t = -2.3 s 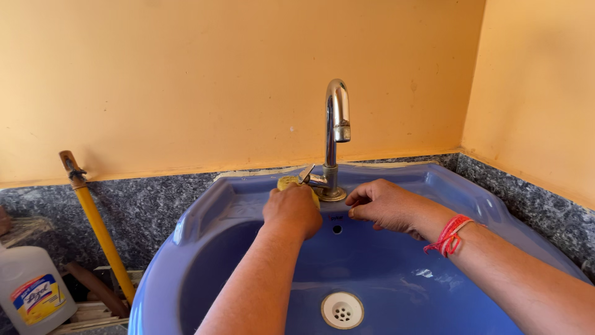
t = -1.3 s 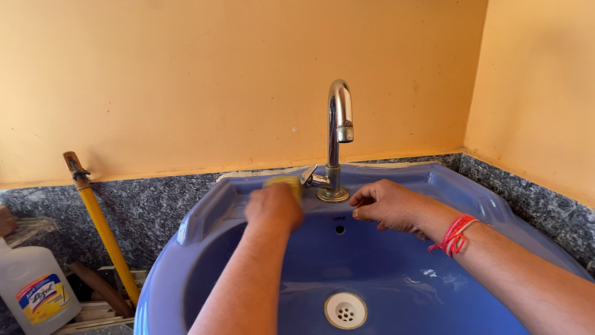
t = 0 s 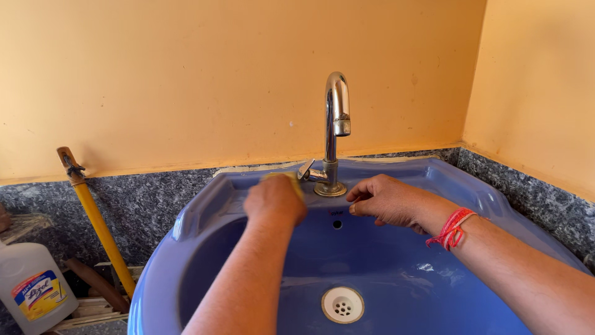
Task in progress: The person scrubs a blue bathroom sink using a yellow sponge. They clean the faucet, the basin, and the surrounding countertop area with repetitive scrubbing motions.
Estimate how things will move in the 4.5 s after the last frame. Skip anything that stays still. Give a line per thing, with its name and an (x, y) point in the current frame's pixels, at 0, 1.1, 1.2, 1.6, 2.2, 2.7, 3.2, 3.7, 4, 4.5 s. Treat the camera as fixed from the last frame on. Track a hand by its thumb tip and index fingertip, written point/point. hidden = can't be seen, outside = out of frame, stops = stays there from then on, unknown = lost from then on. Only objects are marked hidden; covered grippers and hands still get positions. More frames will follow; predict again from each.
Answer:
yellow sponge: (286, 182) (276, 180) (304, 184) (302, 185) (275, 183) (231, 183) (240, 180) (259, 181) (276, 179) (236, 183)
left hand: (294, 206)/(281, 193) (297, 204)/(287, 192) (313, 208)/(312, 190) (310, 206)/(309, 187) (281, 189)/(269, 188) (270, 197)/(256, 190) (276, 198)/(265, 187) (292, 198)/(281, 188) (279, 201)/(270, 186) (280, 200)/(267, 189)

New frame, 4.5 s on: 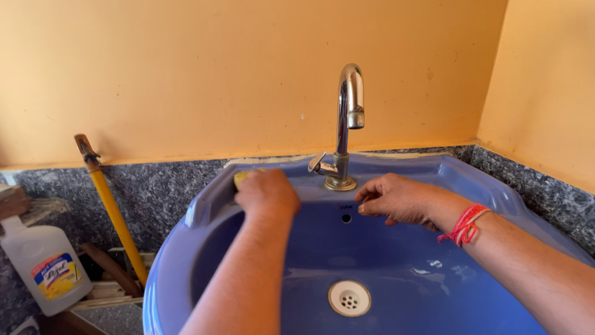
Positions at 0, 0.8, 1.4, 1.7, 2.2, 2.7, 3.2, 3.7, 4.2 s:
yellow sponge: (244, 177) (245, 173) (318, 186) (241, 178) (291, 179) (322, 187) (316, 186) (302, 184) (288, 182)
left hand: (287, 195)/(274, 184) (280, 195)/(269, 182) (314, 201)/(309, 183) (285, 193)/(274, 184) (304, 198)/(296, 185) (315, 200)/(312, 185) (314, 197)/(309, 179) (291, 187)/(278, 181) (284, 188)/(273, 182)

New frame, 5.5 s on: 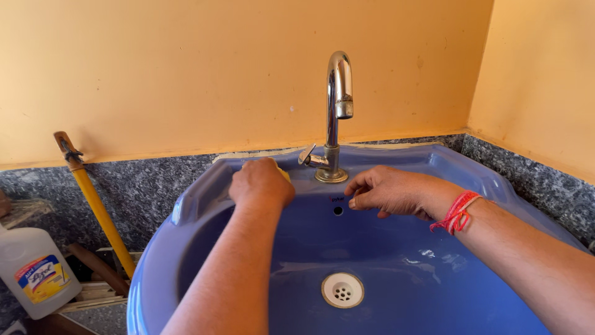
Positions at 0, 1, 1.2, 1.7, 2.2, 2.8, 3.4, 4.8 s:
yellow sponge: (284, 175) (310, 180) (285, 172) (283, 182) (261, 175) (316, 189) (272, 179) (235, 177)
left hand: (282, 180)/(273, 175) (308, 191)/(298, 177) (286, 180)/(276, 177) (281, 192)/(271, 183) (287, 190)/(277, 181) (319, 203)/(309, 188) (270, 198)/(264, 181) (275, 188)/(259, 183)
right hand: (347, 204)/(347, 197) (346, 210)/(346, 200) (348, 208)/(347, 200) (351, 210)/(347, 201) (351, 213)/(348, 205) stops

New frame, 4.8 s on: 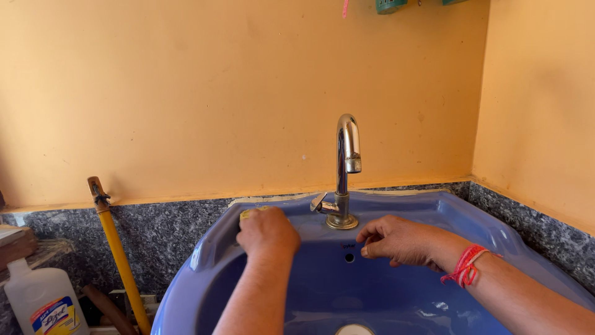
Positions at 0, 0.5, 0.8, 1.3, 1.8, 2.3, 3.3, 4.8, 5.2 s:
yellow sponge: (253, 215) (315, 229) (338, 238) (343, 233) (351, 227) (349, 233) (364, 231) (400, 214) (405, 213)
left hand: (289, 226)/(274, 221) (321, 243)/(309, 228) (319, 233)/(310, 214) (338, 233)/(312, 226) (333, 241)/(333, 223) (314, 227)/(316, 222) (328, 233)/(331, 222) (336, 241)/(336, 228) (343, 248)/(341, 229)
right hand: (359, 253)/(358, 245) (361, 249)/(358, 237) (352, 246)/(350, 213) (353, 251)/(349, 220) (350, 251)/(356, 215) (349, 247)/(362, 214) (368, 239)/(374, 220) (402, 232)/(405, 224) (411, 230)/(412, 217)

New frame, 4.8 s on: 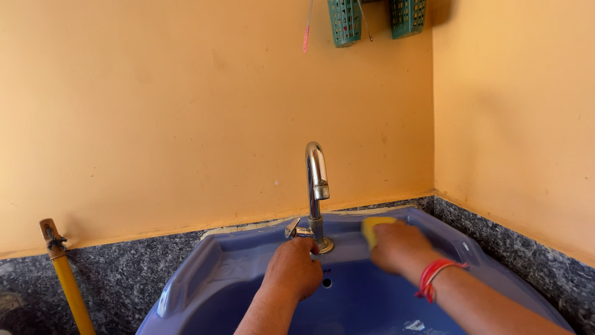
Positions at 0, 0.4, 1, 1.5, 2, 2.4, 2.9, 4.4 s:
yellow sponge: (376, 230) (381, 229) (357, 229) (355, 228) (383, 221) (377, 222) (380, 220) (360, 227)
left hand: (315, 264)/(315, 250) (322, 270)/(319, 251) (325, 261)/(322, 244) (326, 262)/(323, 243) (324, 261)/(320, 242) (324, 261)/(322, 243) (324, 257)/(321, 239) (328, 264)/(322, 245)
right hand: (379, 248)/(381, 240) (387, 246)/(388, 233) (365, 249)/(368, 233) (369, 246)/(363, 225) (388, 237)/(387, 227) (382, 242)/(382, 230) (383, 237)/(387, 232) (375, 245)/(373, 224)

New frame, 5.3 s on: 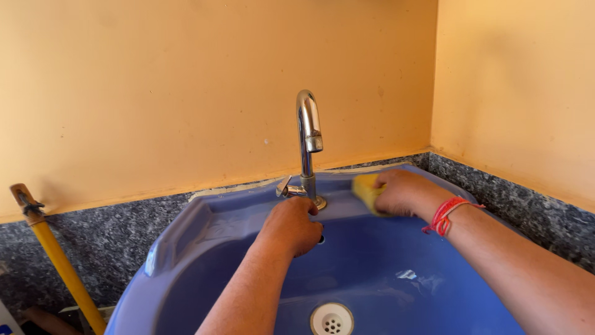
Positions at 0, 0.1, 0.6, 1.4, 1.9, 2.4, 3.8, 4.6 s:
yellow sponge: (368, 192) (370, 188) (352, 192) (350, 193) (335, 198) (346, 194) stops
right hand: (377, 208)/(373, 191) (380, 206)/(378, 192) (362, 211)/(361, 195) (361, 214)/(357, 193) (351, 218)/(344, 194) (363, 211)/(358, 190) stops

